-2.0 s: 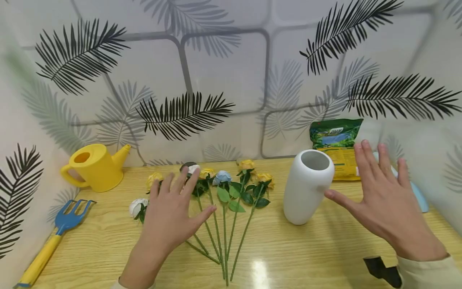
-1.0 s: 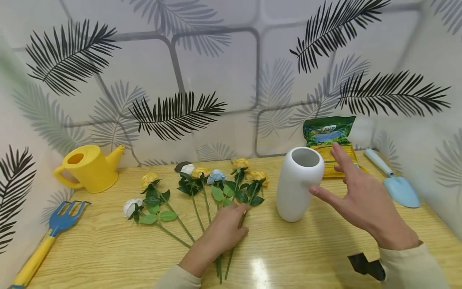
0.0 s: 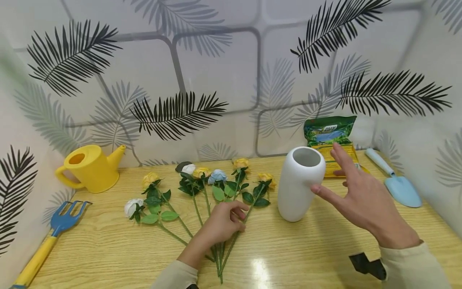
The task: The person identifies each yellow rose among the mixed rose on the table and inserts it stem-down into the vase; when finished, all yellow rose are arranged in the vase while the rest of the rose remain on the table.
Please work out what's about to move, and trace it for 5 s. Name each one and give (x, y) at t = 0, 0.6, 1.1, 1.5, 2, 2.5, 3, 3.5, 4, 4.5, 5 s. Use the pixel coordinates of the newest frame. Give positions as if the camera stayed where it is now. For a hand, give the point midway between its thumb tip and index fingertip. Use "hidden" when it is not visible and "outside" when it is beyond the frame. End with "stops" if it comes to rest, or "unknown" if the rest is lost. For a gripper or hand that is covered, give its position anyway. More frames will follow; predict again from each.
yellow rose: (258, 192) (261, 172) (278, 108) (299, 63) (294, 83) (295, 85) (291, 81) (294, 98) (317, 106) (325, 123) (329, 135)
left hand: (248, 212) (249, 193) (275, 137) (297, 95) (294, 106) (295, 107) (293, 110) (296, 128) (308, 136) (305, 136) (300, 138)
right hand: (317, 163) (307, 167) stops

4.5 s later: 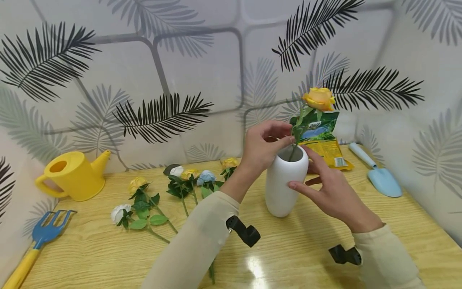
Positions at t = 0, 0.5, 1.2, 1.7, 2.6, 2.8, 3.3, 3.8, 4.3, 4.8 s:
yellow rose: (308, 120) (311, 132) (310, 140) stops
yellow rose: (227, 171) (227, 171) (227, 171) (227, 171) (227, 179) (228, 177) (231, 159) (245, 111) (265, 53) (265, 45)
left hand: (288, 133) (284, 136) (263, 136) (239, 157) (228, 186) (228, 182) (231, 163) (246, 126) (264, 75) (268, 70)

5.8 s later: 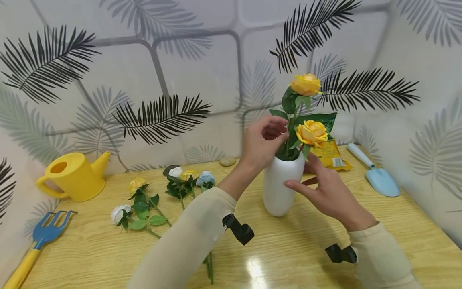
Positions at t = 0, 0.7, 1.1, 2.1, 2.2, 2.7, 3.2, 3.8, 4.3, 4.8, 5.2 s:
yellow rose: (298, 104) (297, 112) (294, 119) stops
yellow rose: (191, 186) (191, 186) (191, 186) (191, 186) (191, 186) (186, 186) (188, 185) (191, 159) (236, 97) (248, 46) (246, 47)
left hand: (284, 130) (278, 134) (269, 136) (200, 179) (196, 184) (204, 196) (202, 195) (205, 168) (244, 119) (257, 70) (257, 69)

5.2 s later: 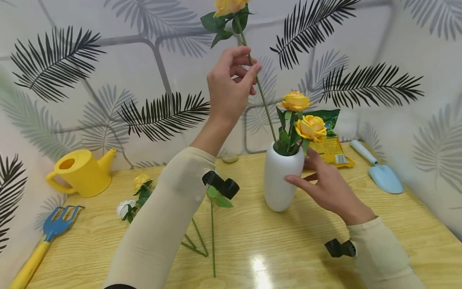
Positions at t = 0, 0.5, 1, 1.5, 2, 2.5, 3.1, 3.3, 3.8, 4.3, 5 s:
yellow rose: (245, 44) (266, 80) (268, 110) (268, 123) (275, 125) (271, 125) stops
yellow rose: (146, 189) (146, 189) (146, 189) (146, 189) (146, 189) (146, 189) (146, 189) (146, 189) (140, 188) (141, 187) (164, 171)
left hand: (257, 66) (272, 105) (274, 134) (273, 143) (275, 144) (261, 149) (191, 170) (171, 184) (168, 195) (168, 193) (168, 178)

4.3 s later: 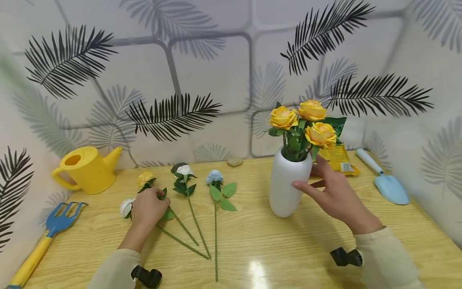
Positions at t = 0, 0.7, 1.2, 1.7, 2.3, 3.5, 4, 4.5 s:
yellow rose: (149, 185) (174, 170) (207, 144) (253, 99) (287, 57) (301, 103) (305, 122) (308, 133)
left hand: (172, 193) (173, 178) (198, 161) (245, 125) (280, 87) (290, 135) (288, 142) (286, 147)

